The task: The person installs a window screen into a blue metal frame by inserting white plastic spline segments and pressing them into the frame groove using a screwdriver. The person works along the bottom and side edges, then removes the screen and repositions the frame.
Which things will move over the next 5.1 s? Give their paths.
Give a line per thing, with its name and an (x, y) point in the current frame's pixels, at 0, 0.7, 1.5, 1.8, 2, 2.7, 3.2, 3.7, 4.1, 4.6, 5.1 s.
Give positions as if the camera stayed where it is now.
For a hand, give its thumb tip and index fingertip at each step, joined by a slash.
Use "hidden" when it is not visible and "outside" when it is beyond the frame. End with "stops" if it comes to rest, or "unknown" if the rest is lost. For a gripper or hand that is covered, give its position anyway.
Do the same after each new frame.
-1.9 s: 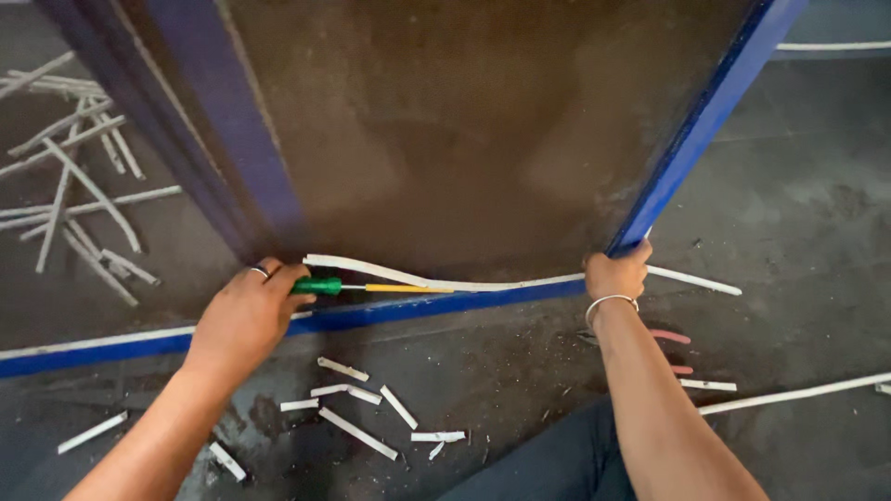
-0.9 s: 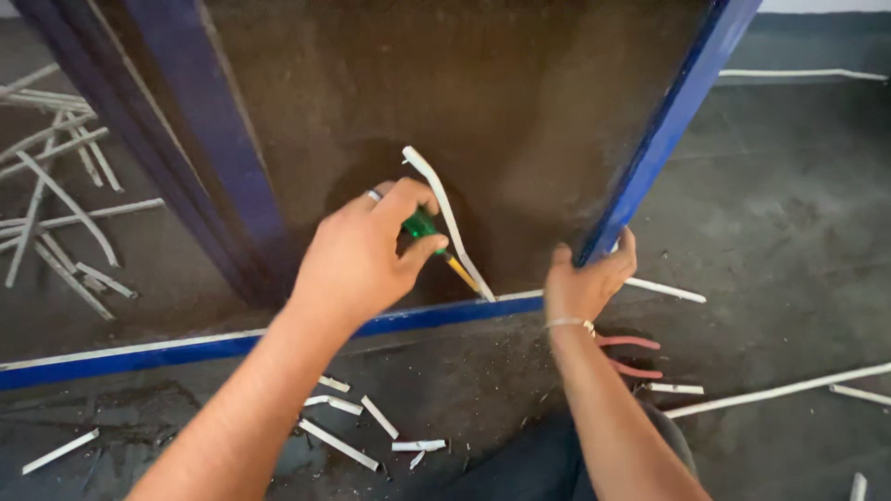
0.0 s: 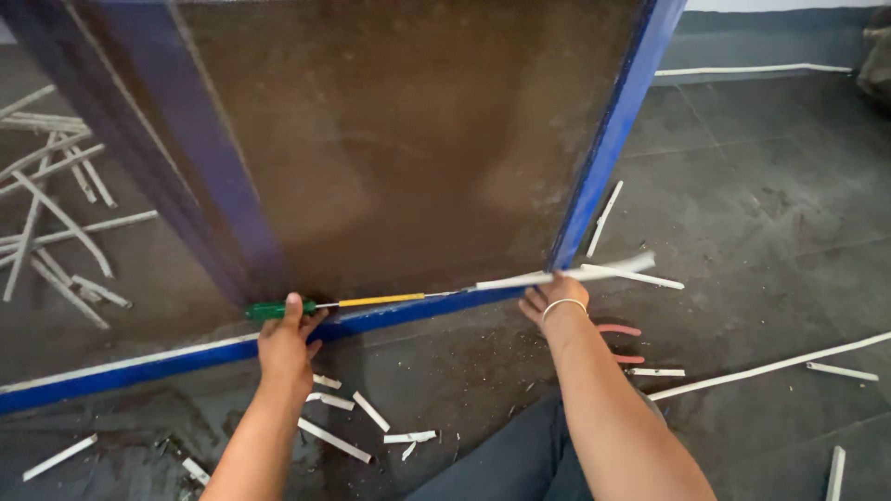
green-handled screwdriver with yellow shaft: (356, 302) (343, 293) (346, 255) (379, 241) (418, 231) (449, 250) (474, 242) (468, 232) (465, 230) (470, 233) (469, 226)
red-handled pliers: (610, 342) (610, 342) (610, 342) (610, 342) (610, 342) (620, 208) (732, 122) (548, 198) (553, 185) (526, 216) (581, 205)
blue metal window frame with transparent pane: (306, 153) (305, 167) (232, 170) (234, 172) (216, 168) stops
long curved white spline strip: (568, 274) (604, 278) (594, 286) stops
left hand: (293, 297)/(297, 309) (279, 291)/(284, 295) (315, 231)/(311, 220) (363, 213)/(359, 199) (436, 215)/(404, 201) (478, 253)/(447, 234) (500, 247)/(474, 215) (493, 236)/(476, 206) (489, 234)/(461, 201) (494, 237)/(469, 227) (495, 223)/(474, 218)
right hand: (555, 273)/(546, 272) (539, 248)/(555, 240) (472, 261)/(502, 248) (473, 260)/(503, 246) (514, 317)/(523, 272) (603, 218)/(612, 187) (628, 89)/(645, 61) (567, 199)/(566, 166) (558, 195)/(535, 163) (541, 223)/(536, 198) (565, 217)/(582, 183)

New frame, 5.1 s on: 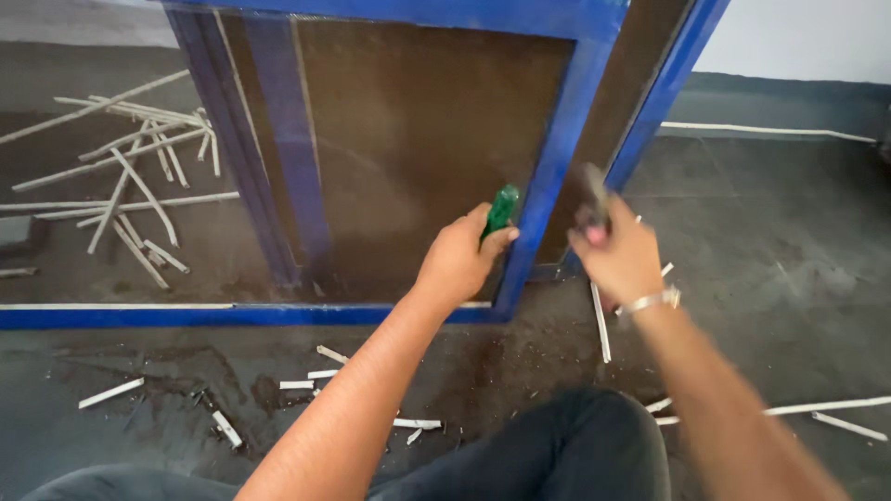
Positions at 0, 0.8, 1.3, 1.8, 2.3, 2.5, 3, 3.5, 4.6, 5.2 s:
green-handled screwdriver with yellow shaft: (494, 230) (477, 271) (471, 413) (378, 390) (383, 395) (370, 387) (349, 333) (355, 346) (366, 333) (468, 286)
red-handled pliers: (596, 223) (612, 336) stops
blue metal window frame with transparent pane: (271, 160) (285, 180) (270, 186) (264, 189) (253, 183) (261, 187) (273, 190) (276, 195) (273, 196) (302, 238)
short white spline strip: (473, 303) (461, 307) (455, 308) (453, 309) (453, 302) (454, 303) (456, 306) (460, 305) (424, 291) (435, 284)
left hand: (517, 229)/(499, 224) (492, 242)/(481, 280) outside/(500, 495) (344, 446)/(334, 425) (377, 426)/(359, 434) (352, 423)/(333, 425) (321, 348)/(301, 345) (328, 355)/(308, 339) (338, 342)/(328, 325) (459, 377)/(449, 311)
right hand: (581, 235)/(599, 208) (546, 209)/(525, 211) (534, 188)/(512, 194) (531, 188)/(509, 194) (530, 184)/(507, 192) (527, 210)/(522, 218) (531, 226)/(535, 238) (487, 300)/(485, 307) (442, 303)/(460, 329) (466, 334)/(467, 328)

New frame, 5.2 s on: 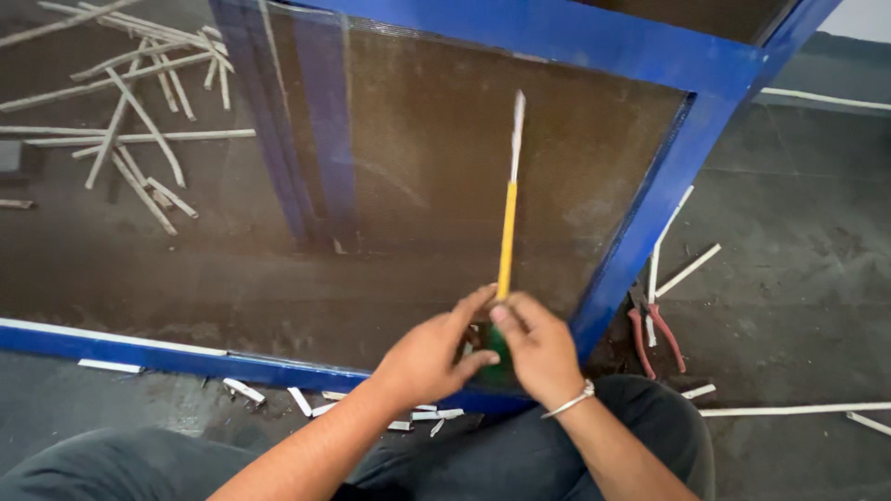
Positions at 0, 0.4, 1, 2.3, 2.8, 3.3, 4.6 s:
green-handled screwdriver with yellow shaft: (507, 257) (683, 5) hidden (604, 192) (650, 117) (633, 125) (643, 138)
blue metal window frame with transparent pane: (320, 188) (270, 194) (262, 131) (308, 111) (293, 135) (295, 152) (303, 165)
short white spline strip: (474, 250) (492, 245) stops
flat white spline piece: (110, 366) (110, 366) (110, 366) (110, 366) (163, 376) hidden hidden
left hand: (491, 356)/(485, 284) (379, 371)/(374, 351) (398, 318)/(403, 298) (297, 247)/(277, 229) (174, 353)/(133, 339) (284, 458)/(253, 342) (202, 403)/(193, 370)
right hand: (500, 309)/(499, 301) (635, 51)/(668, 27) (571, 296)/(614, 265) (599, 230)/(652, 208) (603, 167)/(635, 160) (592, 166)/(622, 154) (600, 167)/(626, 156)

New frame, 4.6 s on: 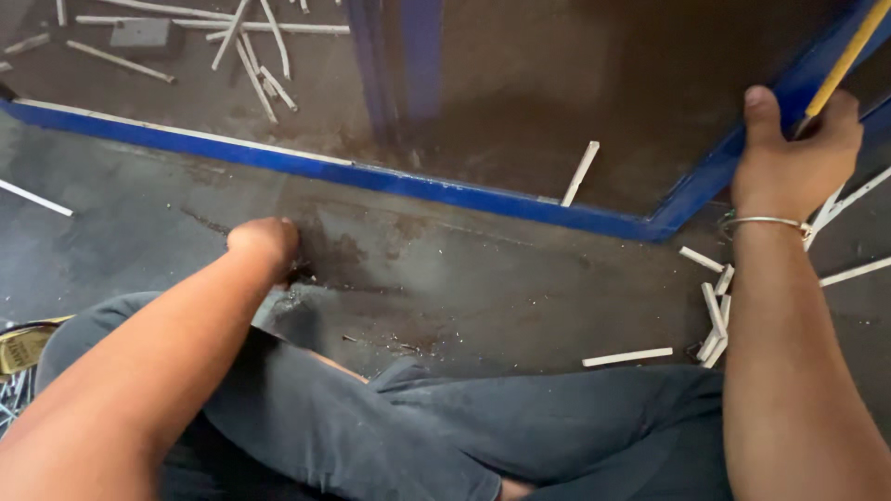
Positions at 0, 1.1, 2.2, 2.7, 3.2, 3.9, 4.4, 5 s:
green-handled screwdriver with yellow shaft: (835, 77) (831, 78) (631, 223) (635, 233) (618, 248) (611, 248) stops
blue metal window frame with transparent pane: (397, 70) (394, 62) (396, 47) (395, 50) (393, 54) (378, 35) (368, 17) (333, 12)
short white spline strip: (581, 173) (581, 173) (482, 188) (477, 188) (470, 196) (480, 199) (478, 263) hidden
left hand: (282, 282)/(280, 252) (606, 341)/(611, 296) (485, 180)/(475, 192) (476, 183)/(473, 198) (464, 188)/(463, 203) (471, 194)/(470, 197) (463, 193)/(462, 188) (337, 181)/(301, 165)
right hand: (753, 112)/(798, 101) (747, 110)/(803, 100) (666, 265)/(686, 256) (694, 259)/(671, 224) (658, 268)/(653, 250) (643, 263)/(649, 245) (485, 265)/(486, 255) (619, 148)/(690, 128)

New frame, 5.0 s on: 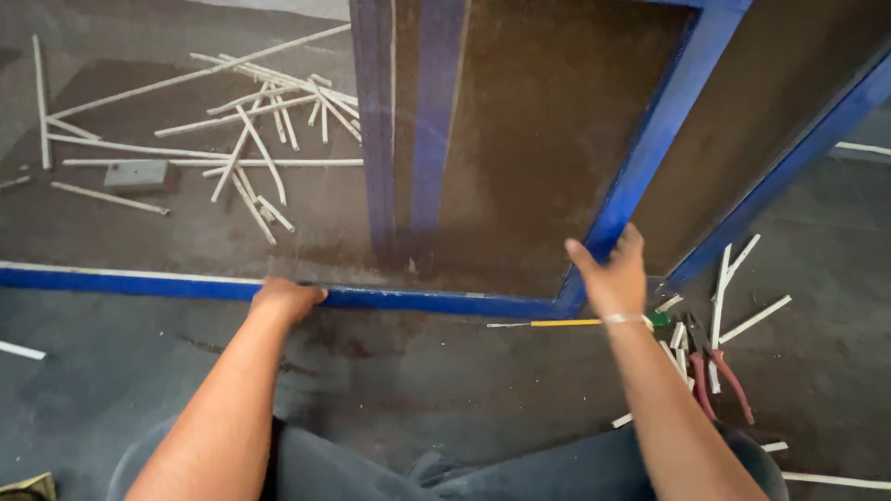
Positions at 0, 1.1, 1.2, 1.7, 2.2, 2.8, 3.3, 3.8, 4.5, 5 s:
green-handled screwdriver with yellow shaft: (582, 323) (582, 323) (582, 323) (565, 331) (481, 316) (478, 248) (375, 193) (326, 206) (358, 181) (397, 189)
red-handled pliers: (707, 366) (707, 366) (707, 366) (707, 366) (707, 366) (697, 374) (590, 330) (479, 361) (484, 354) (551, 260)
blue metal window frame with transparent pane: (313, 146) (466, 144) stops
left hand: (329, 290)/(290, 279) (500, 326)/(480, 289) (490, 325)/(468, 290) (479, 332)/(458, 289) (466, 340)/(462, 338) (407, 233)/(457, 212) (405, 186)/(391, 186) (339, 160)/(336, 199) (383, 138)/(376, 164) (457, 175)/(439, 198)
right hand: (578, 241)/(624, 223) (675, 277)/(667, 264) (599, 320)/(605, 288) (582, 336)/(581, 325) (592, 306)/(588, 297) (678, 378)/(700, 352) (587, 331)/(594, 313) (496, 385)/(487, 355) (496, 376)/(497, 355) (582, 282)/(573, 242)

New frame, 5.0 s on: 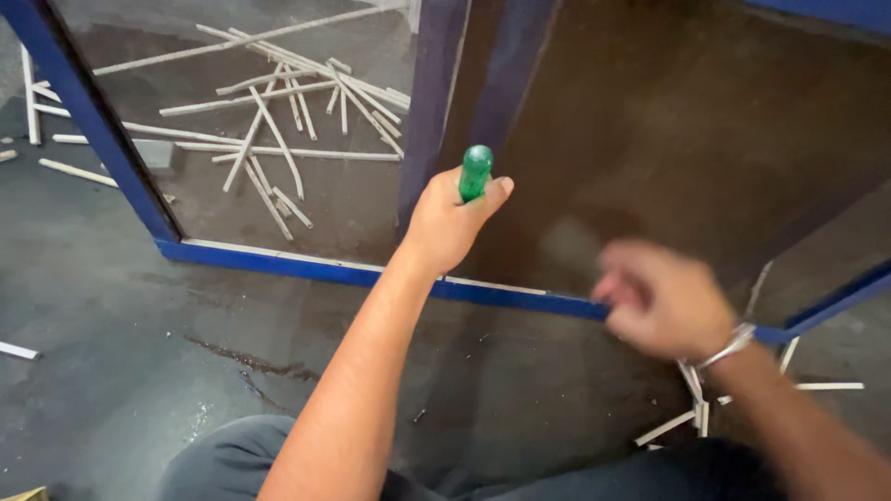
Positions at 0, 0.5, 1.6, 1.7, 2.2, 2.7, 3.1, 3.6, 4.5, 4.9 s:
green-handled screwdriver with yellow shaft: (466, 202) (481, 192) (475, 193) (476, 193) (468, 210) (470, 299) (471, 352) (524, 376) (518, 371) (517, 372)
red-handled pliers: (613, 283) (614, 80) (589, 131) (555, 252) (580, 378) stops
left hand: (510, 185)/(487, 207) (527, 177)/(520, 174) (510, 187)/(494, 176) (501, 206)/(487, 197) (399, 281)/(396, 236) (410, 290)/(398, 232) (410, 288)/(398, 232) (412, 280)/(397, 229) (420, 267)/(395, 227) (422, 272)/(409, 255)
right hand: (624, 300)/(616, 258) (633, 96)/(623, 52) (600, 184)/(606, 151) (569, 258)/(566, 254) (481, 95)/(485, 64) (412, 243)/(417, 246) (479, 455)/(479, 446) (543, 423)/(533, 375) (517, 389)/(527, 417) (519, 385)/(528, 414)

